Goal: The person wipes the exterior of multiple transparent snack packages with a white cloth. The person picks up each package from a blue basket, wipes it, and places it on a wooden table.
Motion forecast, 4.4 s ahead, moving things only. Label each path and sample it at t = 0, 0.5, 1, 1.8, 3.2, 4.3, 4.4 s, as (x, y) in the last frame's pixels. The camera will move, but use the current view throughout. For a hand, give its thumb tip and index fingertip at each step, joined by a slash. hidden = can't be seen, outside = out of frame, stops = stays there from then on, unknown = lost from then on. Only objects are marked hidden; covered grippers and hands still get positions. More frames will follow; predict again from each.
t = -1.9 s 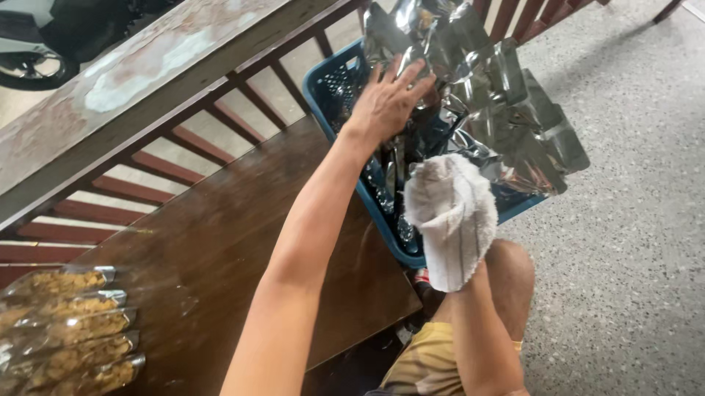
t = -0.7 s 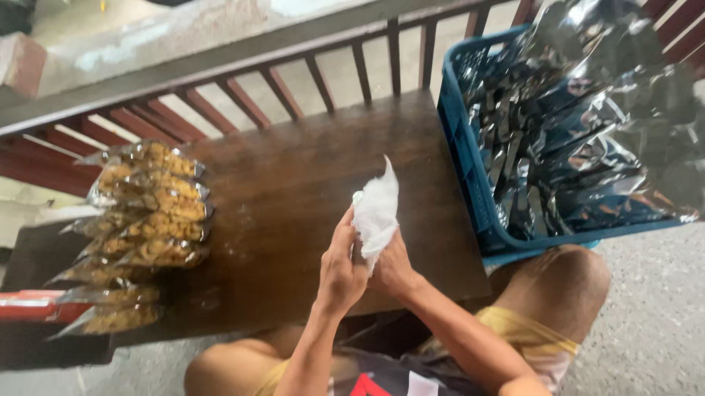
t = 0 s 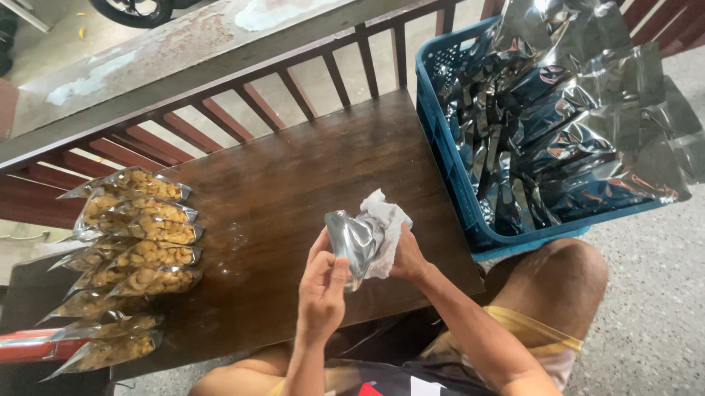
white cloth: (386, 229) (369, 266) (369, 267) (376, 258) (374, 275) (373, 254) (384, 246)
clear and silver snack package: (352, 246) (314, 245) (340, 262) (337, 258) (305, 283) (163, 305) (158, 295)
left hand: (340, 257)/(345, 265) (334, 252)/(321, 229) (344, 271)/(335, 244) (328, 239)/(321, 231) (350, 254)/(350, 245) (187, 296)/(159, 302) (178, 294)/(150, 300)
right hand: (360, 260)/(363, 219) (366, 264)/(358, 237) (363, 261)/(355, 244) (372, 253)/(370, 236) (367, 256)/(365, 244) (367, 245)/(369, 234) (377, 230)/(378, 229)

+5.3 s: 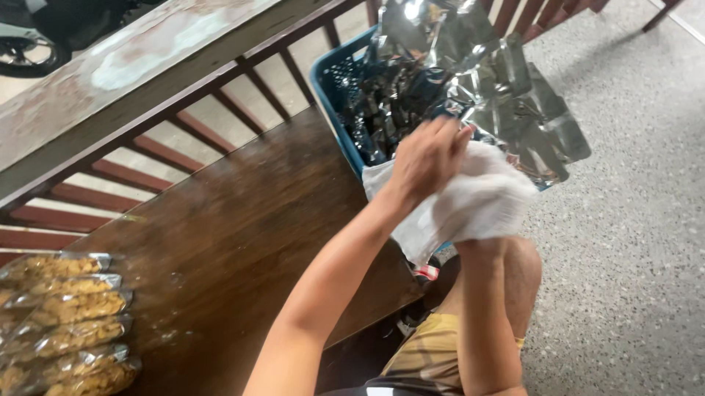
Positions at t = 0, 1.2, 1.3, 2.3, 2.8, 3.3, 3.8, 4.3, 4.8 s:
white cloth: (468, 204) (326, 249) (290, 271) (324, 314) (301, 282) (327, 279) (318, 287) (313, 297) (322, 297)
clear and silver snack package: hidden (194, 345) (210, 343) (197, 354) (220, 352) (242, 322) (218, 334) (211, 347) (186, 379)
left hand: (462, 138)/(456, 143) (285, 290)/(288, 268) (284, 296)/(281, 265) (275, 315)/(253, 267) (302, 316)/(276, 300) (301, 301)/(277, 287) (272, 285)/(272, 288) (294, 295)/(291, 292) (294, 300)/(289, 293)
right hand: (473, 186)/(463, 180) (298, 267)/(292, 255) (294, 280)/(288, 265) (320, 323)/(300, 290) (306, 297)/(298, 287) (314, 282)/(309, 272) (317, 297)/(309, 283) (310, 305)/(302, 287) (321, 292)/(309, 271)

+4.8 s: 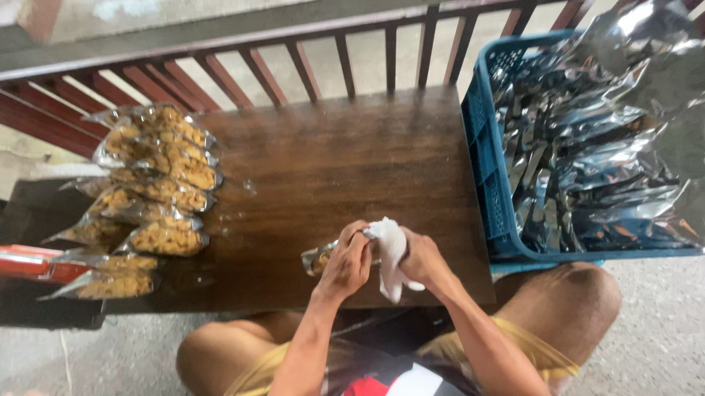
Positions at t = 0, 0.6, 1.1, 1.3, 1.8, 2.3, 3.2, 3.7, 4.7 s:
white cloth: (390, 255) (373, 255) (383, 250) (424, 227) (430, 220) (636, 252) (487, 202) (426, 214) (414, 233)
clear and silver snack package: (325, 259) (327, 263) (176, 261) (165, 252) stops
clear and silver snack package: hidden hidden hidden hidden hidden hidden (459, 218) (394, 228) (352, 249)
left hand: (370, 246)/(368, 236) (346, 267)/(307, 250) (197, 260)/(171, 264) (190, 256)/(168, 257) (431, 198)/(444, 198) (651, 153)/outside (455, 246)/(485, 214) (389, 245)/(399, 219) (363, 245)/(346, 229)
right hand: (391, 250)/(387, 226) (360, 262)/(359, 246) (407, 226)/(397, 219) (430, 209)/(419, 202) (443, 218)/(443, 195) (624, 245)/(627, 238) (450, 224)/(457, 201) (395, 235)/(405, 203) (392, 247)/(391, 230)

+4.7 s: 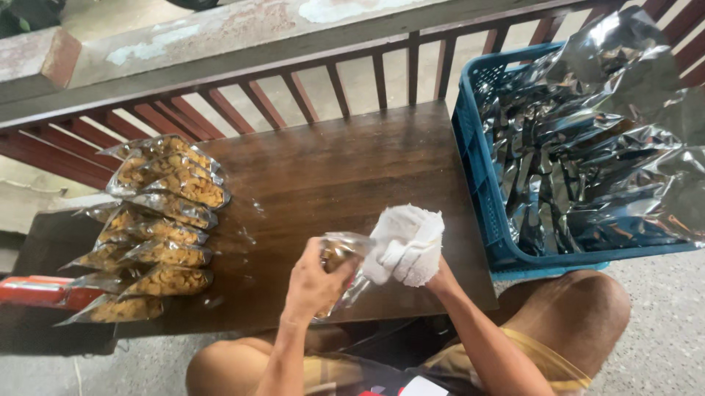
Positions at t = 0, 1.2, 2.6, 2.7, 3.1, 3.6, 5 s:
white cloth: (407, 245) (378, 272) (367, 275) (380, 264) (445, 225) (551, 234) (469, 230)
clear and silver snack package: (344, 264) (336, 266) (267, 284) (202, 296) (155, 300) hidden (169, 305)
left hand: (354, 259)/(337, 245) (337, 247)/(340, 246) (309, 288)/(274, 280) (264, 290)/(226, 294) (201, 293)/(177, 295) (439, 200)/(447, 203) (366, 227)/(348, 243)
right hand: (386, 259)/(384, 243) (381, 263)/(370, 254) (371, 275)/(367, 253) (389, 253)/(388, 231) (454, 212)/(452, 196) (573, 214)/(576, 199) (479, 206)/(473, 186)

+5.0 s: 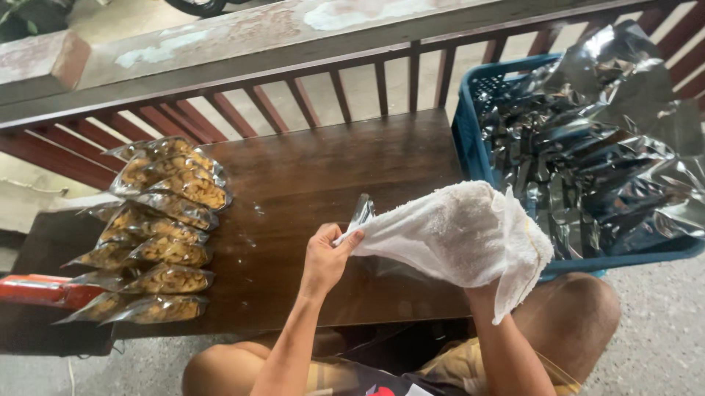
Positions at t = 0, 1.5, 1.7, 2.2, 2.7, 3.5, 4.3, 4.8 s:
white cloth: (463, 236) (378, 256) (388, 251) (382, 261) (363, 269) (388, 252) (365, 277) (377, 268)
clear and silver snack package: (361, 215) (367, 262) (363, 255) (324, 258) (342, 282) (346, 262) (305, 280) (325, 273)
left hand: (361, 233)/(343, 249) (373, 270)/(382, 249) (351, 271)/(360, 255) (343, 258)/(322, 242) (365, 282)/(349, 255) (355, 267)/(338, 239) (339, 245)/(336, 249) (360, 249)/(352, 249)
right hand: (472, 213)/(466, 193) (374, 267)/(380, 228) (367, 283)/(377, 232) (375, 269)/(368, 254) (368, 270)/(362, 248) (381, 258)/(376, 249) (358, 282)/(354, 273) (369, 271)/(365, 264)

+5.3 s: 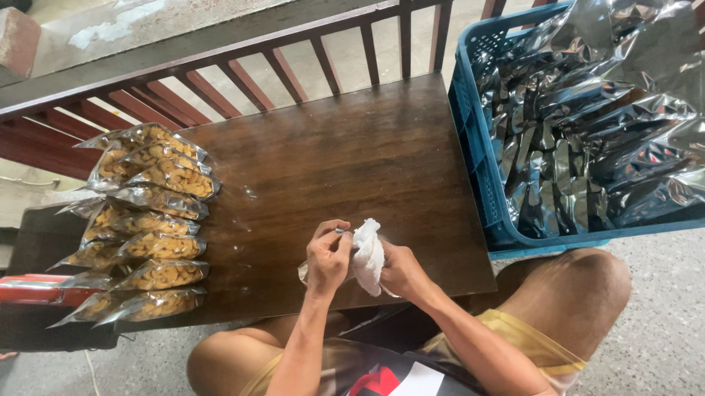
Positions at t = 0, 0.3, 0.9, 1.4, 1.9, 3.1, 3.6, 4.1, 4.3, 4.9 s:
white cloth: (368, 256) (375, 255) (380, 257) (385, 259) (371, 251) (368, 249) (439, 233) (454, 205) (497, 214) (645, 276)
clear and silver snack package: (322, 264) (328, 265) (321, 270) (322, 274) (310, 283) (295, 236) (220, 151) (202, 153) stops
left hand: (348, 235)/(352, 239) (352, 236)/(350, 242) (365, 241)/(357, 243) (367, 244)/(359, 245) (367, 259)/(367, 242) (323, 241)/(283, 233) (242, 153)/(202, 156) (380, 177)/(388, 191) (505, 189)/(521, 198) (701, 128)/outside
right hand: (362, 264)/(361, 247) (367, 257)/(364, 244) (375, 251)/(371, 246) (378, 249)/(372, 249) (374, 261)/(377, 242) (366, 265)/(364, 248) (425, 219)/(425, 204) (440, 203)/(439, 186) (493, 208)/(493, 192) (613, 225)/(615, 217)

